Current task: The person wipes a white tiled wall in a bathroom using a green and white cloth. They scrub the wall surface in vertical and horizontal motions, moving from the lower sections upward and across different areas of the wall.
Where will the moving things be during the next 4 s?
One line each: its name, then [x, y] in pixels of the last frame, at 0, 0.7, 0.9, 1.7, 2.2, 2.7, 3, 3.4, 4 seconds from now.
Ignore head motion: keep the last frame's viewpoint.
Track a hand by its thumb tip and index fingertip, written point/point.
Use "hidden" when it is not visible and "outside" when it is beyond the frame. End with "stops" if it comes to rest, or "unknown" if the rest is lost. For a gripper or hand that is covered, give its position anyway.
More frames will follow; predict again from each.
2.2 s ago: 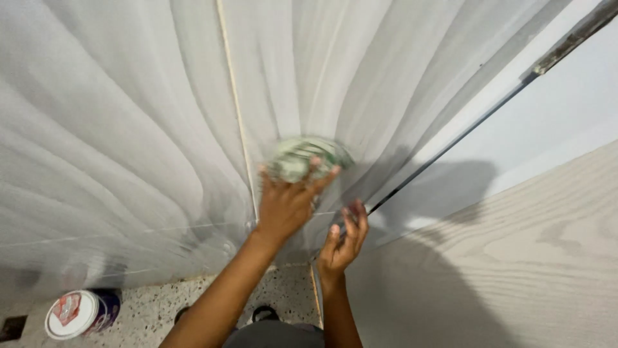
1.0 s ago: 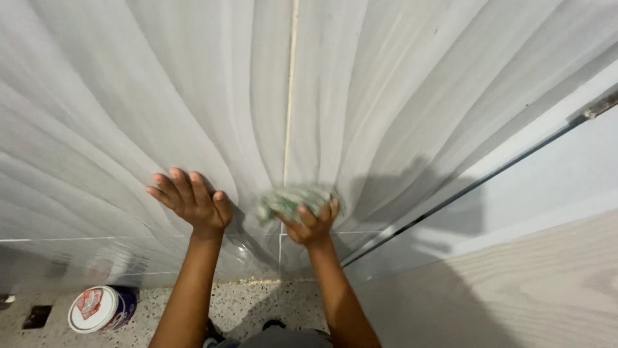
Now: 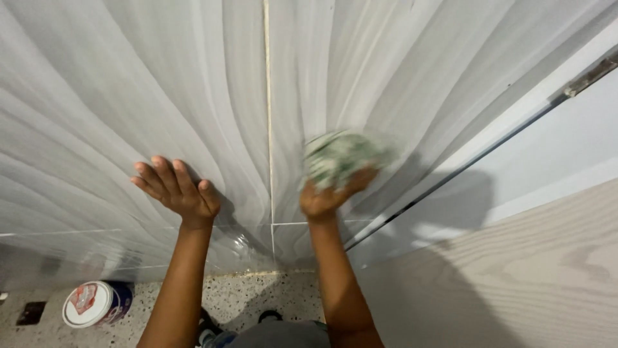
green and white striped cloth: [344, 158] [302, 192] [414, 141] [298, 106] [333, 162] [380, 141] [291, 192] [263, 146] [176, 26]
left hand: [208, 182]/[178, 159] [204, 180]/[176, 155] [201, 181]/[171, 156] [177, 193]/[142, 160] [177, 177]/[82, 159] [180, 182]/[82, 157] [182, 184]/[86, 159] [181, 184]/[84, 170] [97, 197]/[28, 175]
right hand: [318, 172]/[336, 167] [291, 196]/[304, 206] [359, 149]/[402, 151] [271, 120]/[338, 117] [292, 170]/[323, 170] [326, 145]/[372, 157] [274, 199]/[285, 204] [247, 164]/[244, 167] [176, 86]/[144, 70]

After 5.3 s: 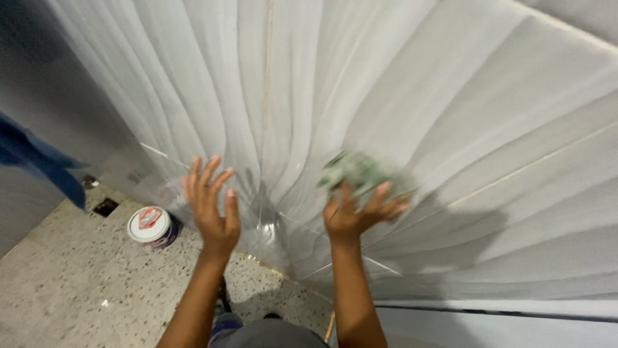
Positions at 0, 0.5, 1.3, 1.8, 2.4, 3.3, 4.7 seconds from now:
green and white striped cloth: [363, 179] [265, 173] [312, 178] [138, 45] outside [141, 69] [162, 117]
left hand: [230, 186]/[233, 170] [261, 222]/[227, 179] [345, 205]/[332, 176] [157, 48]/[104, 26] outside [147, 70]/[102, 51] [155, 111]/[125, 106]
right hand: [344, 183]/[355, 177] [252, 210]/[253, 187] [374, 204]/[382, 191] [366, 192]/[371, 181] [367, 197]/[368, 185] [369, 197]/[369, 187] [376, 200]/[372, 190]

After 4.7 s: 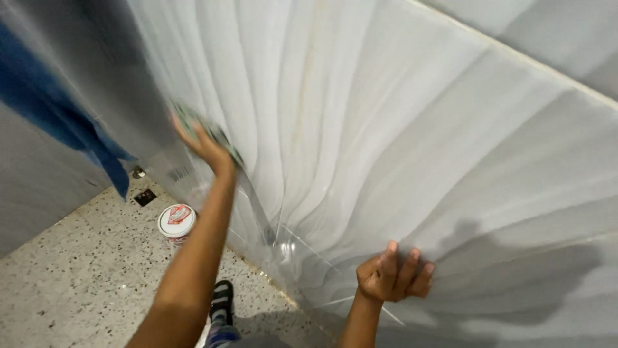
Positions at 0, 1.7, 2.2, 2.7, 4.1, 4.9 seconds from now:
green and white striped cloth: [205, 133] [396, 246] [439, 177] [373, 241] [427, 308] outside
left hand: [200, 128]/[176, 119] [403, 269]/[420, 264] [484, 204]/[488, 172] [390, 251]/[401, 248] [380, 248]/[336, 192] [349, 247]/[329, 194]
right hand: [394, 254]/[391, 243] [452, 327]/[478, 324] outside outside [385, 296]/[406, 287] [535, 336]/outside

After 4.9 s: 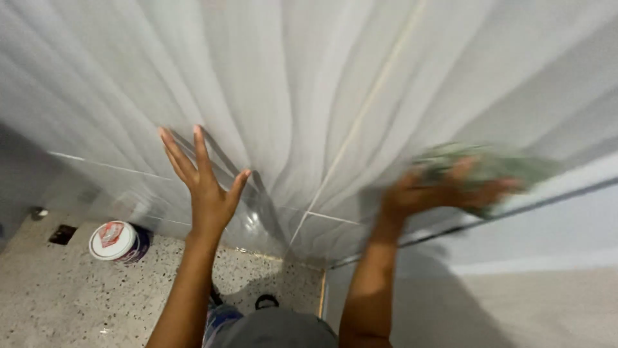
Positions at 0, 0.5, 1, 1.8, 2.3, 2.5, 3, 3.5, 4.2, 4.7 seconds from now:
green and white striped cloth: [475, 176] [325, 193] [265, 163] [53, 118] [103, 130] [115, 159] outside outside outside outside
left hand: [252, 172]/[199, 126] [249, 174]/[188, 125] [211, 191]/[184, 156] [61, 263]/[43, 242] outside outside outside outside outside outside
right hand: [413, 169]/[461, 149] [315, 196]/[316, 193] [254, 173]/[243, 170] [72, 131]/[22, 130] [106, 146]/[87, 146] [105, 179]/[104, 167] outside outside outside outside

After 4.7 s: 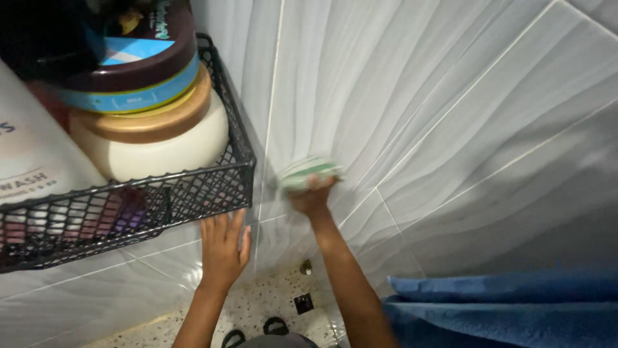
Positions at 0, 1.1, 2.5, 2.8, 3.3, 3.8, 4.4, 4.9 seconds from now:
green and white striped cloth: [309, 175] [409, 62] [392, 134] [349, 84] [416, 108] [379, 161] [390, 155] [322, 203]
left hand: [249, 228]/[246, 209] [266, 191]/[278, 175] [261, 204]/[279, 189] [260, 212]/[266, 196] [262, 202]/[274, 178] [273, 197]/[288, 175] [305, 169]/[326, 140] [312, 169]/[328, 147]
right hand: [296, 184]/[303, 175] [371, 87]/[380, 62] [357, 141]/[389, 130] [314, 117]/[325, 97] [374, 116]/[412, 106] [347, 168]/[371, 161] [355, 164]/[383, 153] [305, 213]/[321, 202]

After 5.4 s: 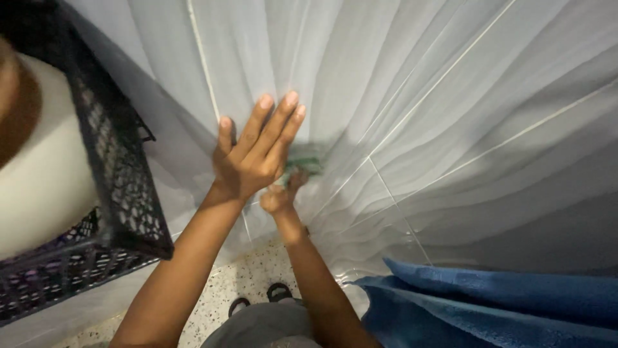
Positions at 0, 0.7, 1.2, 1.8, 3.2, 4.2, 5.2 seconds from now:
green and white striped cloth: [301, 168] [373, 108] [382, 74] [313, 130] [366, 145] [325, 124] [317, 23]
left hand: [287, 133]/[305, 104] [285, 132]/[302, 103] [287, 121]/[299, 101] [265, 187]/[267, 164] [255, 204]/[243, 173] [256, 204]/[253, 174] [250, 210]/[240, 180]
right hand: [320, 145]/[354, 148] [340, 118]/[378, 109] [345, 95]/[364, 76] [288, 146]/[293, 140] [348, 136]/[372, 140] [299, 145]/[308, 136] [283, 58]/[293, 32]

